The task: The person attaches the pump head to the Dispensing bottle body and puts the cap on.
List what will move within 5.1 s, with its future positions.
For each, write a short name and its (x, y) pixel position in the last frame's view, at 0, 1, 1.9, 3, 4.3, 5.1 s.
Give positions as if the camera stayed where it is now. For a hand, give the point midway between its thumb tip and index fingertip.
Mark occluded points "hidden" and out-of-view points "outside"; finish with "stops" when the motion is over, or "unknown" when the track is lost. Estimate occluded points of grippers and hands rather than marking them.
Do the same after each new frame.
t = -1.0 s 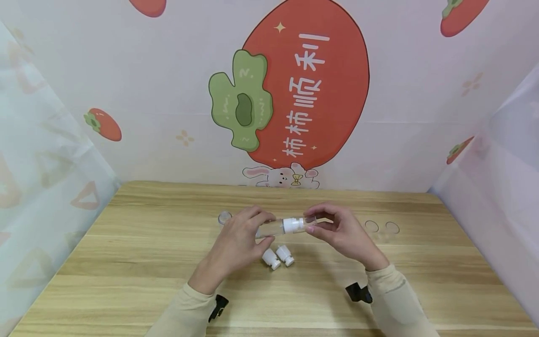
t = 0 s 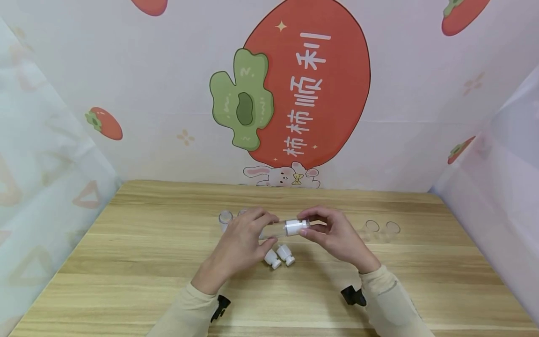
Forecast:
clear bottle with white pump: (282, 229) (282, 229) (281, 228) (282, 229) (279, 228) (272, 213)
clear plastic cap: (299, 227) (298, 226) (297, 226) (297, 228) (294, 224) (281, 200)
left hand: (274, 233) (275, 232) (275, 233) (276, 233) (272, 233) (271, 217)
right hand: (295, 227) (295, 228) (294, 230) (293, 230) (297, 223) (300, 237)

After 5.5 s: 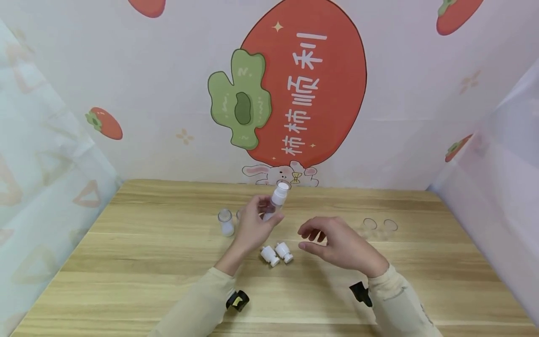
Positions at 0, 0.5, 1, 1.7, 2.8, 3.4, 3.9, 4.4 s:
clear bottle with white pump: (275, 203) (286, 198) (296, 200) (300, 203) stops
clear plastic cap: (280, 192) (290, 188) (299, 190) (302, 193) (307, 194) stops
left hand: (274, 207) (286, 203) (296, 205) (300, 207) (300, 207) (293, 204) (284, 202) (257, 195)
right hand: (295, 243) (299, 255) (306, 260) (309, 264) (308, 265) (300, 262) (293, 256) (287, 250)

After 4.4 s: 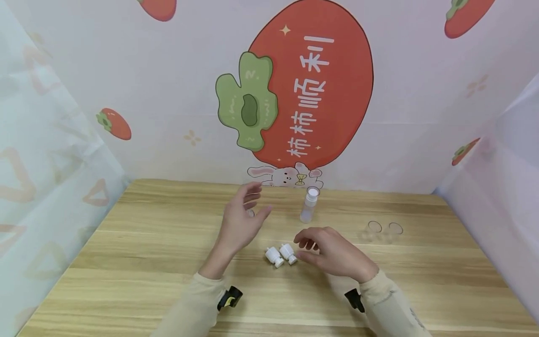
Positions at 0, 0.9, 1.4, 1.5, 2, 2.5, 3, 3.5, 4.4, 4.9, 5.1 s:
clear bottle body: (231, 222) (231, 222) (231, 222) (231, 222) (231, 222) (231, 221) (227, 213) (229, 206) (235, 206) (245, 211) (250, 213)
white pump head: (288, 254) (288, 254) (288, 254) (288, 254) (288, 254) (288, 254) (288, 252) (288, 252) (297, 242) (301, 232) (304, 230)
left hand: (263, 196) (224, 197) (228, 213) (228, 214) (230, 218) (232, 220) (229, 213) (233, 207) (239, 205) (251, 212) (256, 215)
right hand: (292, 251) (287, 248) (287, 247) (287, 247) (287, 244) (285, 243) (282, 246) (282, 249) (290, 243) (296, 234) (297, 232)

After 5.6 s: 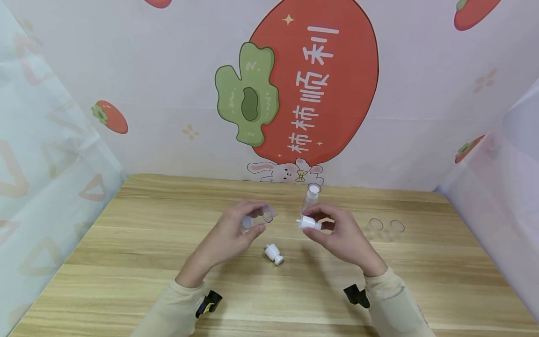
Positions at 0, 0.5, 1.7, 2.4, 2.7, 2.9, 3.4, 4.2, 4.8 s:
clear bottle body: (259, 217) (263, 221) (269, 227) stops
white pump head: (309, 224) (309, 222) (304, 221) (301, 224) (299, 225) (298, 226) stops
left hand: (263, 219) (264, 223) (269, 228) (272, 230) stops
right hand: (300, 225) (299, 225) (294, 226) (292, 229) stops

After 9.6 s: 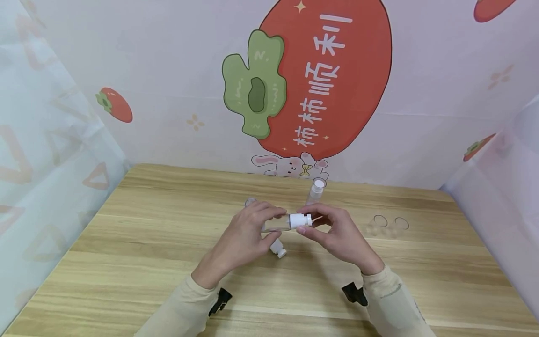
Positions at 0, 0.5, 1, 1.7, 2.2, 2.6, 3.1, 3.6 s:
right hand: (294, 224) (293, 224) (295, 223) (313, 217) (338, 210) (356, 208) (369, 210) (370, 214)

